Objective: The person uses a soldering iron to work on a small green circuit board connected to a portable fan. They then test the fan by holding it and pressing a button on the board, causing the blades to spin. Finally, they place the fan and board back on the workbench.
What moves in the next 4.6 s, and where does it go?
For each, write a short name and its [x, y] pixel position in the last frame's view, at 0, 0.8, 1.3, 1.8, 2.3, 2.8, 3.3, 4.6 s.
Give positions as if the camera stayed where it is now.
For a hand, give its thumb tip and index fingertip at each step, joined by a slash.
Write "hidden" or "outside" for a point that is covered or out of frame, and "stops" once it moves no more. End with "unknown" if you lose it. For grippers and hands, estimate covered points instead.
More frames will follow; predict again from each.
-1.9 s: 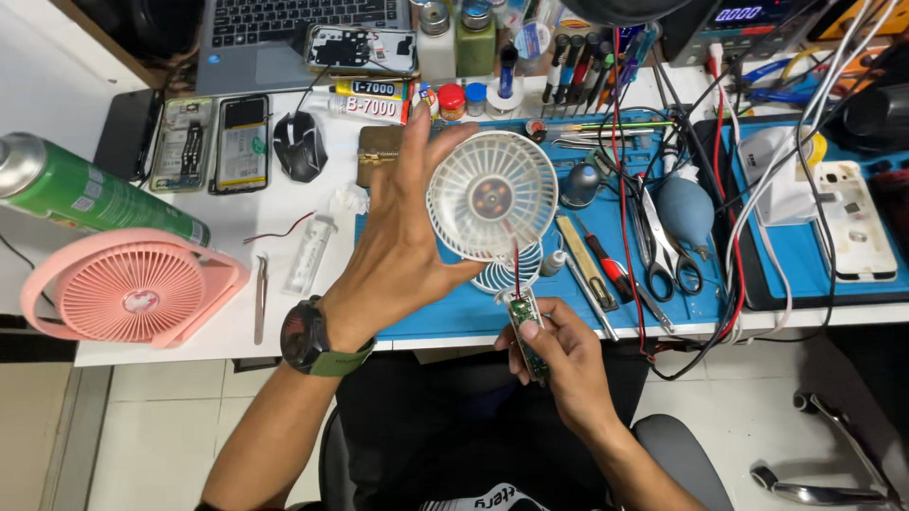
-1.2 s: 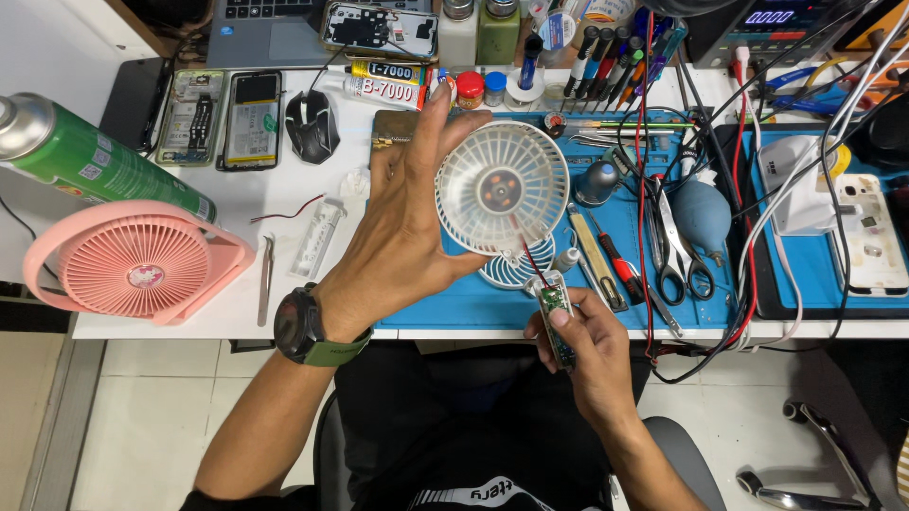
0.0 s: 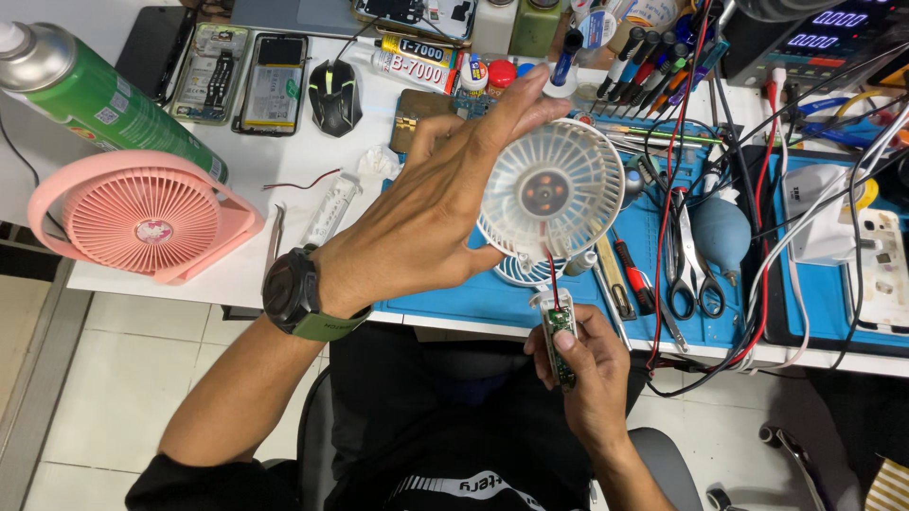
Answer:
left hand: [483, 243]/[528, 87] [492, 254]/[541, 94] [496, 259]/[539, 97] [495, 261]/[544, 102] [496, 262]/[546, 103] [494, 256]/[542, 105] [490, 256]/[543, 112] [501, 269]/[546, 122]
right hand: [561, 332]/[546, 320] [557, 337]/[542, 319] [560, 339]/[545, 321] [561, 339]/[541, 321] [561, 342]/[544, 320] [576, 340]/[539, 321] [585, 330]/[538, 327] [563, 331]/[535, 325]

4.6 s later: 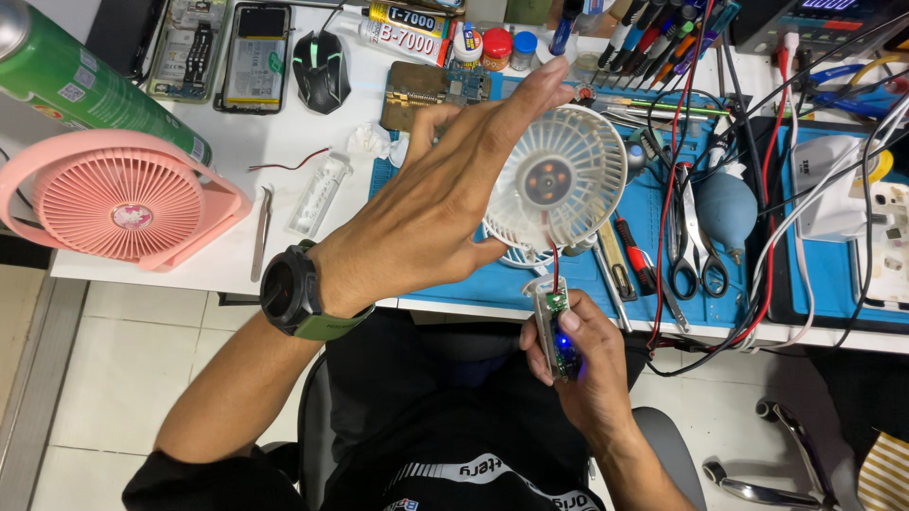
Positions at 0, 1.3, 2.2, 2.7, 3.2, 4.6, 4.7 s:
white fan head with blades and motor: [551, 179] [429, 218] [435, 222] stops
green circuit board in white handle shell: [557, 331] [493, 345] stops
left hand: [497, 250]/[543, 87] [441, 289]/[377, 142] [446, 298]/[384, 144] [452, 300]/[385, 149] stops
right hand: [562, 313]/[534, 306] [488, 330]/[474, 328] [494, 333]/[482, 328] [493, 333]/[482, 330] [527, 311]/[479, 326] [500, 329]/[482, 327] [501, 329]/[483, 327]

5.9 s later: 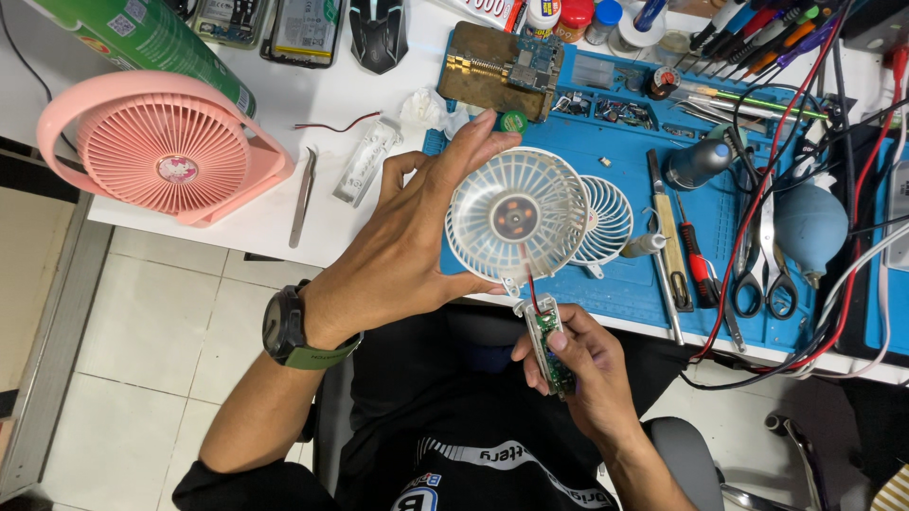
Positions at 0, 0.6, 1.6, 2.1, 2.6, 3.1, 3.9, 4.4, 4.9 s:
white fan head with blades and motor: [516, 216] [515, 217] [535, 360] [541, 364] [536, 293] [541, 249] [466, 219] stops
green circuit board in white handle shell: [550, 346] [550, 346] [576, 440] [572, 420] [568, 402] [565, 379] [539, 332] [538, 326] [549, 279]
left hand: [521, 295]/[483, 125] [520, 295]/[483, 127] [507, 434]/[514, 286] [490, 396]/[534, 289] [533, 387]/[490, 183] [535, 349]/[498, 126] [477, 297]/[406, 138] [466, 291]/[396, 147] [487, 277]/[410, 168]
right hand: [553, 330]/[533, 325] [552, 330]/[532, 323] [570, 437]/[550, 442] [564, 433]/[560, 424] [570, 405]/[543, 361] [568, 375]/[549, 348] [521, 346]/[528, 308] [516, 339]/[521, 304] [539, 294]/[548, 253]

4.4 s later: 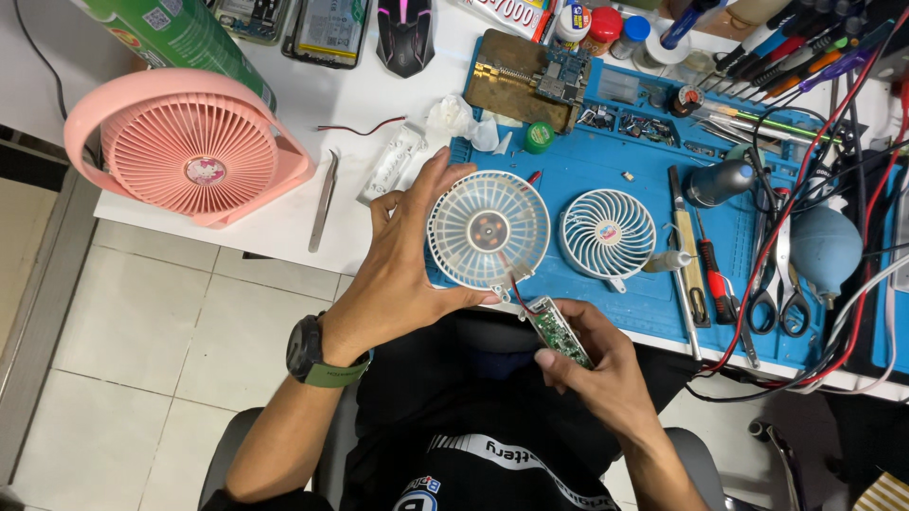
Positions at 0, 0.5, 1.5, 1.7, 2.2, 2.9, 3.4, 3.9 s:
green circuit board in white handle shell: [560, 336] [571, 289] [590, 290] stops
small dropper bottle with white cap: [666, 261] [666, 261] [674, 258] [723, 210] [670, 144] stops
left hand: [502, 302]/[443, 156] [517, 287]/[447, 176] [551, 450]/[561, 416] unknown
right hand: [541, 349]/[545, 314] [563, 305]/[574, 264] [673, 267]/[697, 246] [717, 216]/[734, 206] [670, 147]/[689, 128] [674, 293]/[674, 276] [611, 268]/[651, 208] [595, 255]/[642, 188]

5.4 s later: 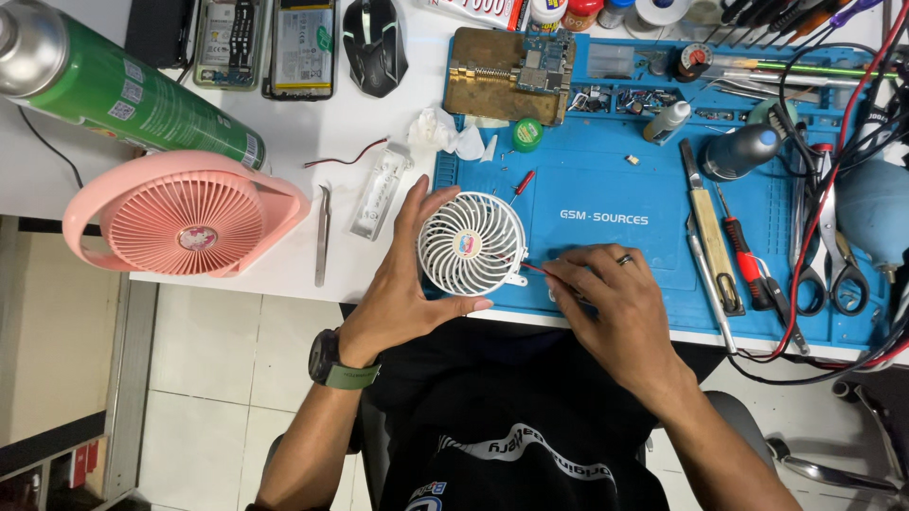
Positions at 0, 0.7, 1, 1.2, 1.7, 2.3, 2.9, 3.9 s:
white fan head with blades and motor: [472, 247] [479, 253] [480, 254] [481, 255] [488, 258] [498, 247] stops
white spiral fan grille cover: [470, 244] [478, 248] [478, 248] [479, 250] [486, 254] [496, 244] stops
left hand: [487, 304]/[422, 179] [496, 300]/[436, 177] [498, 301]/[434, 181] [500, 301]/[434, 181] [494, 305]/[451, 185] [523, 315]/[478, 178] [523, 297]/[510, 175] [521, 289]/[514, 181]
right hand: [549, 283]/[546, 266] [577, 302]/[587, 260] [568, 304]/[577, 264] [562, 306]/[574, 272] [560, 305]/[570, 267] [571, 296]/[577, 260] [570, 293]/[577, 257] [558, 286]/[576, 253]

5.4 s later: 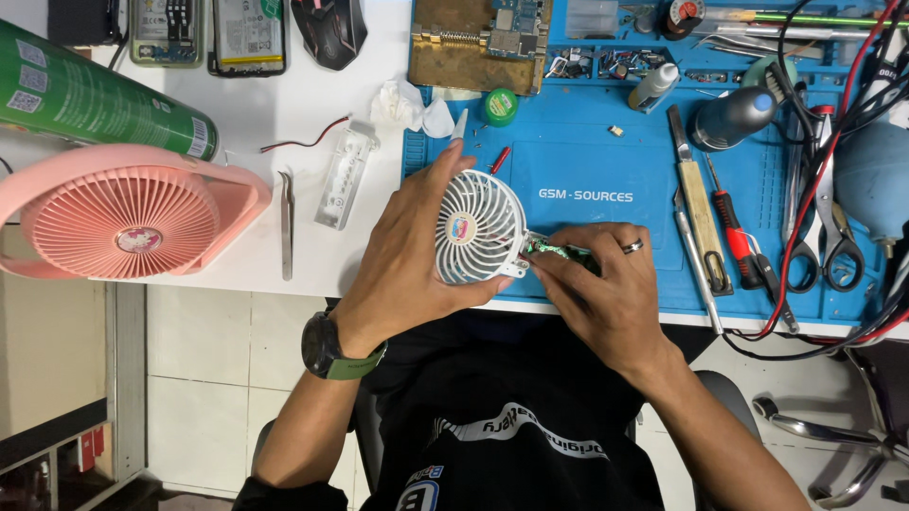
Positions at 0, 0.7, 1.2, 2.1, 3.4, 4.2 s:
green circuit board in white handle shell: [562, 255] [555, 258] [544, 253] [555, 255] stops
left hand: [510, 281]/[455, 147] [500, 284]/[465, 162] [503, 286]/[474, 170] [501, 285]/[464, 167] [508, 280]/[505, 183] [505, 286]/[497, 189]

